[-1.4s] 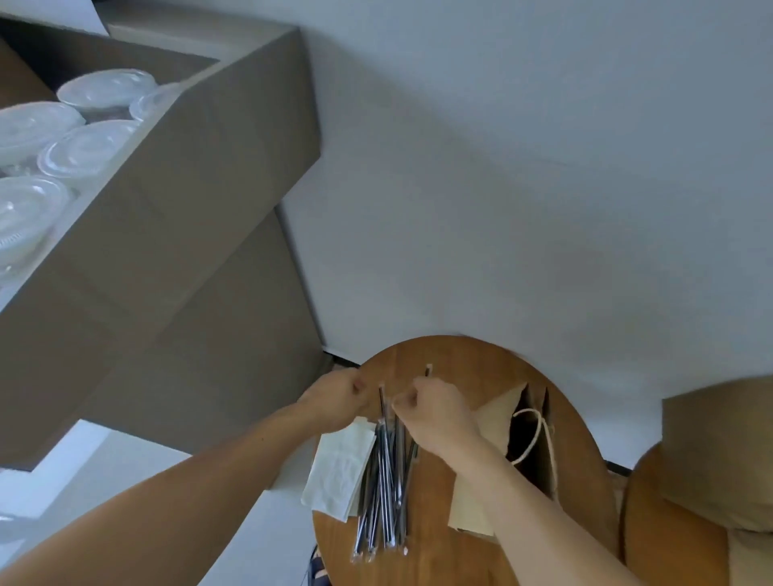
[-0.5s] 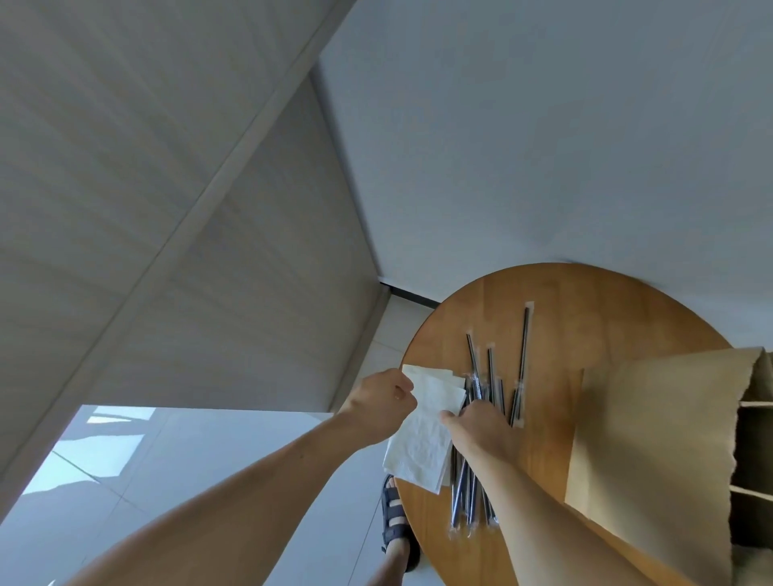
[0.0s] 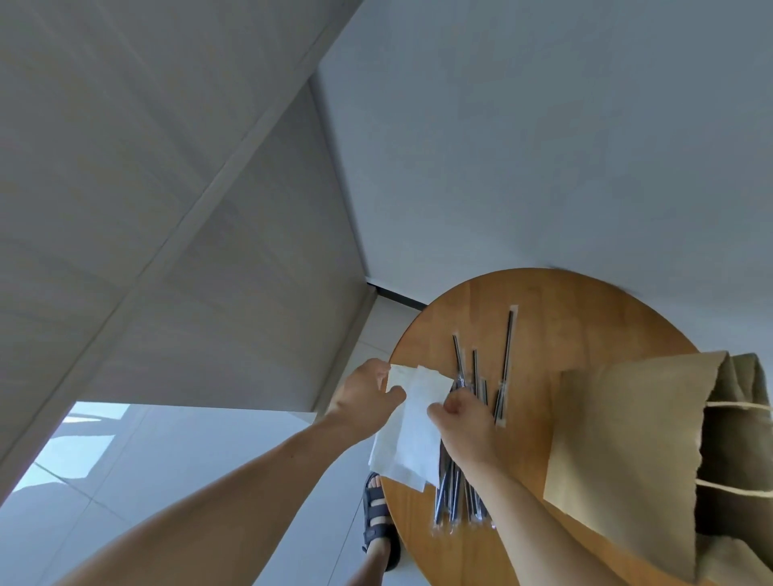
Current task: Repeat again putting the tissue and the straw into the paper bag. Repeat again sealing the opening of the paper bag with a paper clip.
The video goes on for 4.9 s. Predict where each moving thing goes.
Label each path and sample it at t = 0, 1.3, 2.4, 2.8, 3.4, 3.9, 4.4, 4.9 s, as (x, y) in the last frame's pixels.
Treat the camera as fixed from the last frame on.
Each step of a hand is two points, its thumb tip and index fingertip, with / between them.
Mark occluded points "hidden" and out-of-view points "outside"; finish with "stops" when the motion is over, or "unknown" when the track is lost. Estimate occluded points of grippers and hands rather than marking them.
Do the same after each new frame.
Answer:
brown paper bag: (652, 459) (652, 459) (652, 459) (652, 459) (643, 474) (643, 474) (664, 462) (653, 473)
white tissue: (418, 425) (441, 373) outside outside outside (665, 411) (629, 464) (665, 469)
wrapped black straw: (506, 362) (511, 346) outside outside outside (667, 414) (641, 468) (682, 488)
left hand: (400, 386)/(393, 370) (434, 355)/(436, 348) outside outside (670, 445)/(643, 459) (638, 430)/(635, 471) (628, 441)/(614, 462) (671, 450)/(652, 457)
right hand: (431, 412)/(442, 421) (510, 361)/(508, 367) outside outside outside (662, 444)/(661, 446) (639, 436)/(628, 454) (740, 409)/(740, 387)

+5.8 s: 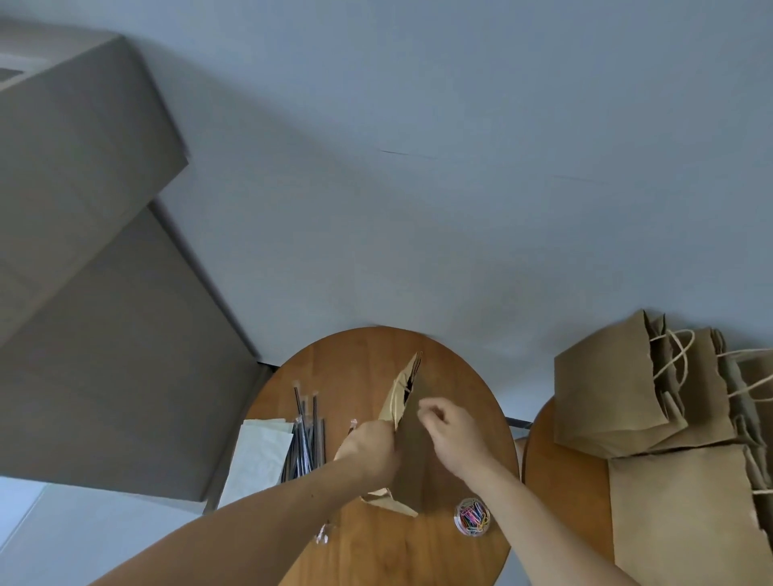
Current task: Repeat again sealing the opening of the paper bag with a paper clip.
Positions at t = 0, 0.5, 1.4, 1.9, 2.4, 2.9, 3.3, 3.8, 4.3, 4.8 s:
brown paper bag: (402, 441) (417, 422) (433, 416) (434, 416) (433, 417) (432, 416) (432, 417) (431, 417) (421, 417) (418, 418)
white paper clip: hidden hidden hidden hidden hidden hidden hidden (458, 475) (432, 382) (424, 377)
left hand: (392, 440)/(389, 455) (392, 393)/(395, 405) (413, 381)/(413, 387) (415, 383)/(418, 388) (414, 384)/(416, 388) (415, 383)/(418, 387) (414, 384)/(418, 388) (413, 383)/(416, 388) (415, 381)/(418, 390) (416, 378)/(417, 378)
right hand: (420, 409)/(412, 406) (442, 392)/(450, 394) (478, 506)/(479, 515) (476, 508)/(479, 514) (479, 517)/(485, 529) (479, 513)/(477, 511) (481, 502)/(482, 508) (456, 474)/(454, 469) (436, 383)/(429, 374) (425, 373)/(423, 367)

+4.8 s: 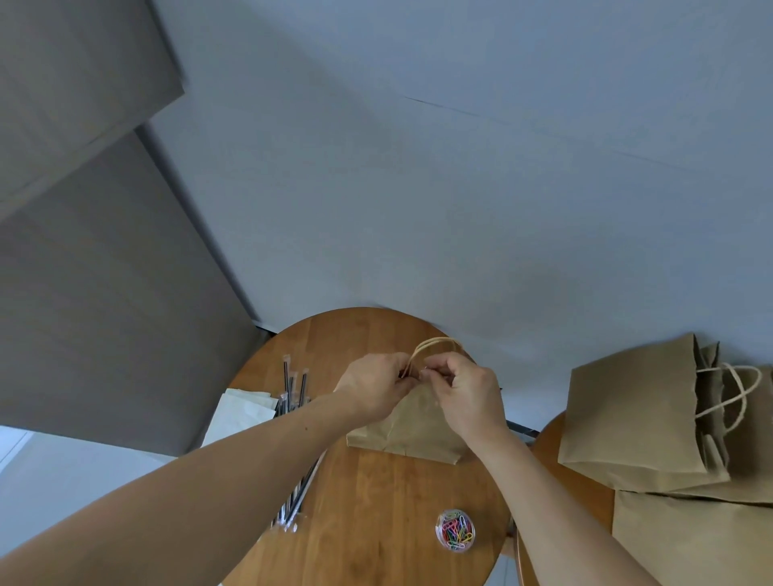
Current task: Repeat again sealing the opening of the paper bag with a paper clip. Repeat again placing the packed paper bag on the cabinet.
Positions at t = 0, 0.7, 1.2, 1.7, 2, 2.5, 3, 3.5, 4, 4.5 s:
brown paper bag: (411, 420) (411, 419) (412, 421) (415, 415) (414, 415) (374, 383) hidden hidden hidden outside
white paper clip: (424, 375) (422, 380) (418, 383) (421, 382) (421, 382) (385, 304) hidden hidden hidden hidden
left hand: (414, 375)/(416, 375) (413, 372)/(416, 373) (414, 376)/(416, 381) (359, 399)/(357, 357) (356, 386)/(360, 391) (292, 331)/(306, 331) unknown
right hand: (425, 372)/(424, 364) (424, 375)/(425, 369) (418, 381)/(423, 375) (469, 413)/(487, 375) (477, 401)/(472, 406) (474, 323)/(473, 332) outside unknown

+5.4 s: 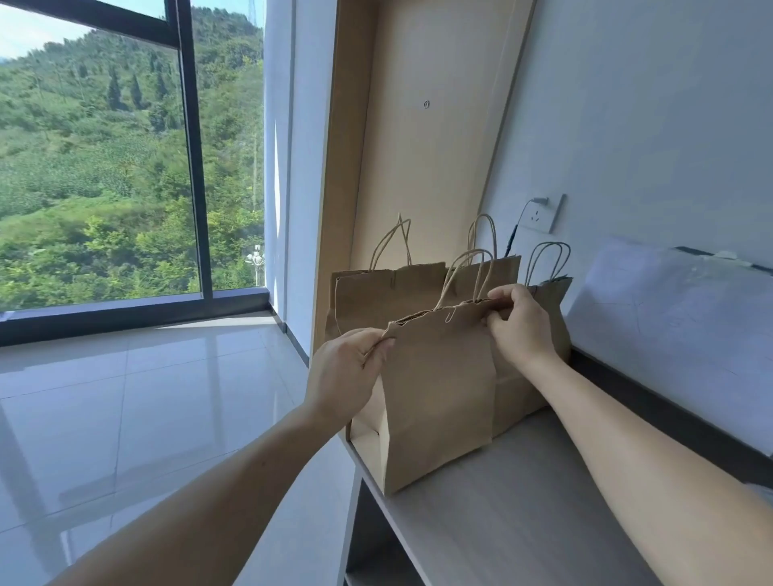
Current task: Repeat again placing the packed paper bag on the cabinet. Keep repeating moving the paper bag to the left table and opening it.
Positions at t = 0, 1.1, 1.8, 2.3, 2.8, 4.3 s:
left hand: (386, 338)/(385, 352) outside unknown
right hand: (491, 315)/(488, 298) outside unknown

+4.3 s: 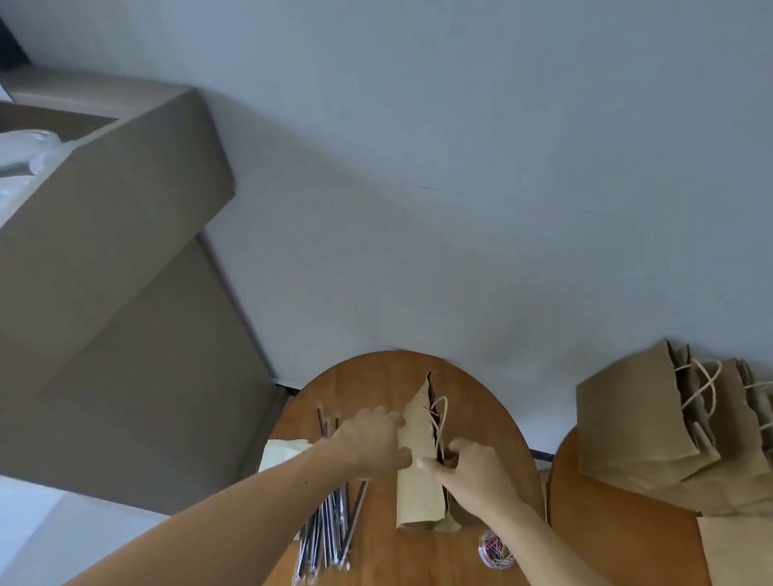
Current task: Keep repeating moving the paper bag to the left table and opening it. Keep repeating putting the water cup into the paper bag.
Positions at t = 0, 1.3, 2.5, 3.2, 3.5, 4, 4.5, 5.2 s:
brown paper bag: (424, 465) (448, 446) hidden hidden hidden (294, 430) (294, 430) (438, 451)
clear lidded water cup: outside outside outside outside outside (82, 76) (484, 333) (444, 350)
left hand: (408, 451)/(401, 419) (433, 446)/(407, 415) outside outside outside (57, 143)/(48, 87) (418, 369)/(410, 328) (422, 432)/(417, 439)
right hand: (419, 461)/(443, 471) (459, 450)/(478, 415) outside outside outside (29, 85)/outside (469, 340)/(485, 273) (435, 360)/(453, 302)

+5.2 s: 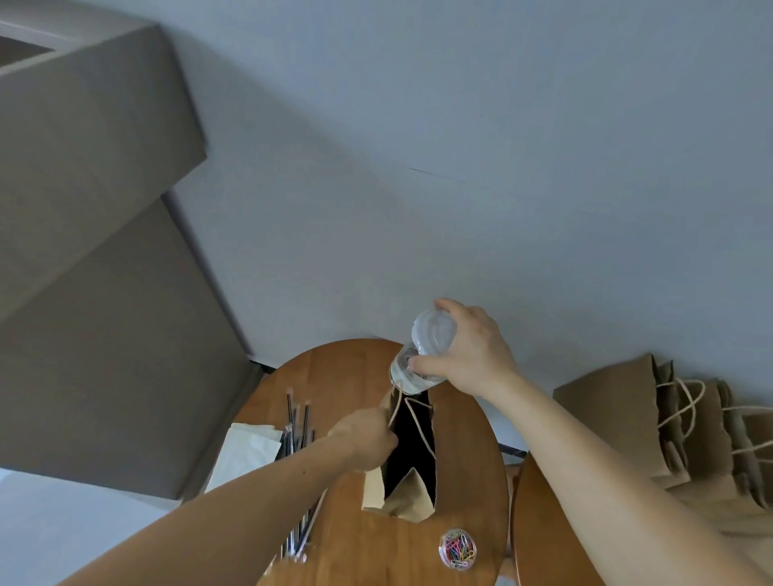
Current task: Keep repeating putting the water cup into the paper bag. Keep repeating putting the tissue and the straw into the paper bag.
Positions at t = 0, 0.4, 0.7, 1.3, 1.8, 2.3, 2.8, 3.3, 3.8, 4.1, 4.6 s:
brown paper bag: (403, 465) (414, 451) (409, 454) (410, 449) (422, 449) (415, 450) (410, 452) (398, 452) stops
clear lidded water cup: (423, 350) (435, 386) (423, 420) (408, 452) (408, 455) (400, 457) (392, 460) hidden hidden hidden hidden
white tissue: (243, 455) (243, 455) (243, 455) (243, 455) (243, 455) (243, 455) (243, 455) (243, 455) (243, 455) (236, 474) (241, 456)
left hand: (392, 433)/(386, 440) (374, 429)/(375, 434) (380, 429)/(381, 428) (365, 434)/(364, 431) (368, 433)/(366, 428) (366, 436)/(363, 425) (372, 438)/(365, 428) (289, 398)/(289, 389) (219, 432)/(230, 424) (215, 442)/(226, 436) (235, 435)/(229, 425)
right hand: (412, 362)/(437, 300) (429, 409)/(427, 335) (420, 454)/(406, 383) (411, 502)/(407, 434) (404, 476)/(401, 419) (393, 469)/(386, 432) (402, 454)/(394, 429) (330, 374)/(320, 366) (255, 468)/(267, 484) (259, 470)/(266, 489) (246, 455)/(256, 465)

